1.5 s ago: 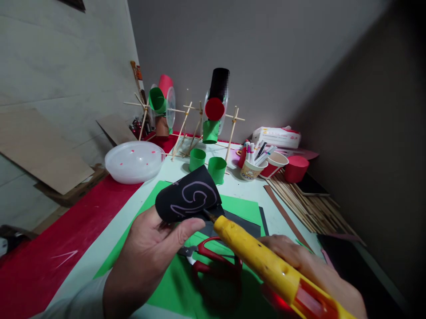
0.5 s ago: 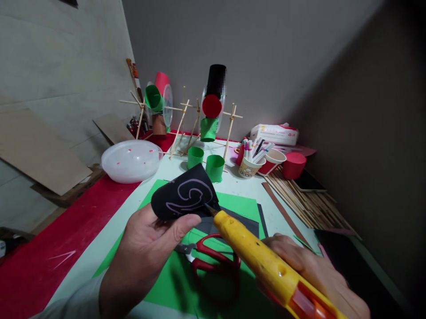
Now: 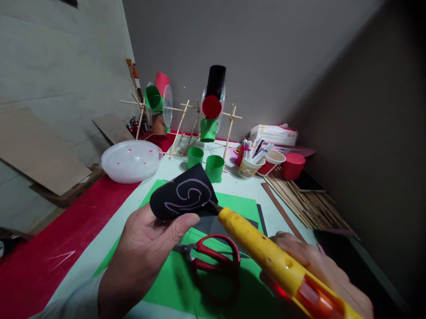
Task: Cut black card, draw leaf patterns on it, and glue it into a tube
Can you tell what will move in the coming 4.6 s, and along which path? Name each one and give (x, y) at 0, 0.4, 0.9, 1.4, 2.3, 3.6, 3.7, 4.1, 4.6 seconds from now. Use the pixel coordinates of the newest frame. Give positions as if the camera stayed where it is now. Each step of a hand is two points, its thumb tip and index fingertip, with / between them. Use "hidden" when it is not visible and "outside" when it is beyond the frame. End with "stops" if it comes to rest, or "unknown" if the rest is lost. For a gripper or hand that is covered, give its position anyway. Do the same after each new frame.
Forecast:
black card tube with leaf patterns: (183, 195) (183, 190) (185, 192) (184, 194) (196, 209) (222, 211) (223, 212) (228, 215) (220, 205)
yellow hot glue gun: hidden (315, 228) (276, 208) (273, 213) (267, 221) stops
left hand: (202, 208)/(198, 200) (193, 196)/(193, 200) (194, 195)/(192, 189) (194, 197)/(189, 190) (205, 213)/(202, 207) (213, 217)/(198, 214) unknown

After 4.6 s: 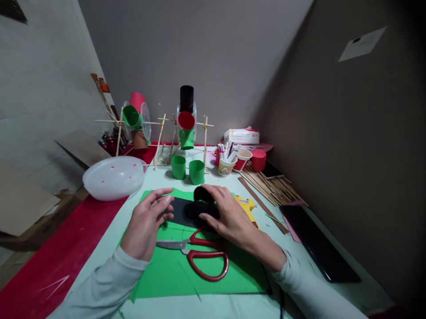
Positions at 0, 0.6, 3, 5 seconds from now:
black card tube with leaf patterns: (204, 200) (201, 200) (173, 225) (214, 176)
left hand: (178, 196)/(174, 190) (173, 192)/(171, 196) (174, 207)/(179, 197) (143, 196)/(149, 197)
right hand: (202, 214)/(201, 184) (218, 200)/(212, 179) (170, 239)/(167, 200) (219, 182)/(216, 165)

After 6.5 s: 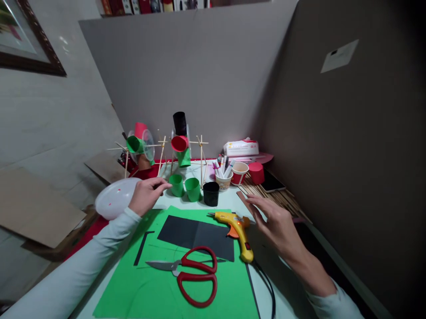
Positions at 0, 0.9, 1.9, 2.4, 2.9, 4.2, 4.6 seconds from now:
small green paper cup: (176, 184) (181, 189) (160, 167) (155, 179) (164, 182) (163, 187) (163, 187)
small green paper cup: (192, 189) (193, 189) (177, 185) stops
black card strip: (196, 237) (196, 237) (196, 237) (196, 237) (196, 237) (194, 238) (172, 216)
green card sheet: hidden hidden hidden hidden hidden (196, 217) (155, 235)
left hand: (172, 182)/(168, 185) (190, 186)/(188, 186) (154, 167)/(154, 171) (158, 180)/(159, 174) (165, 182)/(166, 176) (184, 237)/(185, 224) (161, 211)/(168, 202)

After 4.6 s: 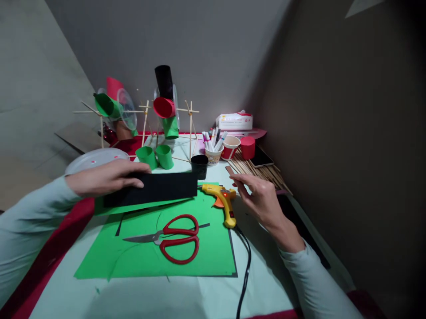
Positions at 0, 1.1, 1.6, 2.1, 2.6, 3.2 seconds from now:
black card strip: (154, 188) hidden (89, 145) (99, 165) (99, 168) (120, 175)
green card sheet: (136, 207) (86, 216) (101, 212) (125, 142) (110, 177) (89, 230)
black card offcut: (120, 224) (120, 224) (120, 224) (122, 222) (108, 227) (119, 222)
left hand: (142, 183)/(151, 174) (106, 176)/(109, 185) (103, 178)/(112, 184) (107, 172)/(114, 179) (107, 173)/(106, 187) (118, 185)/(115, 194)
right hand: (239, 184)/(228, 180) (165, 248)/(164, 246) (141, 209)/(144, 204) (128, 218)/(134, 210) (130, 205)/(127, 205) (198, 207)/(194, 203)

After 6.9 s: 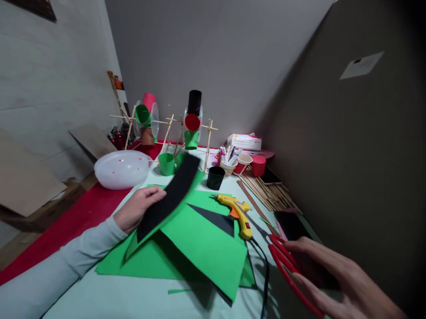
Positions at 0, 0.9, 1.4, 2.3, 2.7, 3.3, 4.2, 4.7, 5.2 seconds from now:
red-handled scissors: (288, 264) (201, 240) (218, 234) (265, 216) stops
black card strip: (170, 197) (167, 201) (164, 208) (166, 175) (164, 186) (180, 208) (152, 208) (150, 201) (196, 228)
green card sheet: (174, 211) (141, 234) (134, 237) (137, 219) (167, 203) (192, 223) (190, 212) (188, 215) (170, 201)
left hand: (169, 194)/(170, 196) (163, 192)/(158, 197) (162, 197)/(158, 200) (161, 187)/(156, 189) (164, 190)/(160, 194) (175, 198)/(168, 206) (157, 184)/(150, 182) (155, 183)/(150, 180) (199, 217)/(189, 190)
right hand: (289, 271)/(279, 249) (214, 248)/(213, 248) (232, 246)/(231, 245) (259, 225)/(260, 220) (188, 277)/(179, 243) (214, 195)/(211, 186) (217, 208)/(215, 199) (213, 231)/(215, 233) (212, 207)/(206, 209)

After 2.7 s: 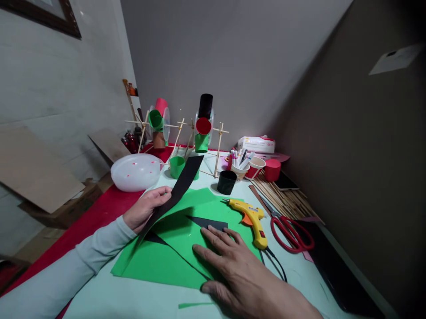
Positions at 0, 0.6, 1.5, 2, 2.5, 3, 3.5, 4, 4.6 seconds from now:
black card strip: (176, 191) (192, 213) (165, 212) (163, 205) (210, 236) (204, 250) (207, 264) (209, 257) (209, 248)
green card sheet: (178, 207) (204, 229) (202, 217) (200, 220) (182, 206) stops
left hand: (176, 194)/(172, 197) (188, 203)/(180, 210) (170, 188)/(163, 186) (169, 187)/(163, 184) (213, 225)/(202, 195) (212, 215)/(205, 209) (207, 211)/(210, 214) (213, 219)/(209, 212) (217, 225)/(215, 224)
right hand: (201, 287)/(192, 249) (228, 201)/(223, 191) (231, 214)/(227, 205) (226, 239)/(228, 241) (226, 214)/(220, 216) (218, 222)/(218, 224) (226, 225)/(209, 214) (229, 218)/(216, 207) (221, 217)/(223, 210)

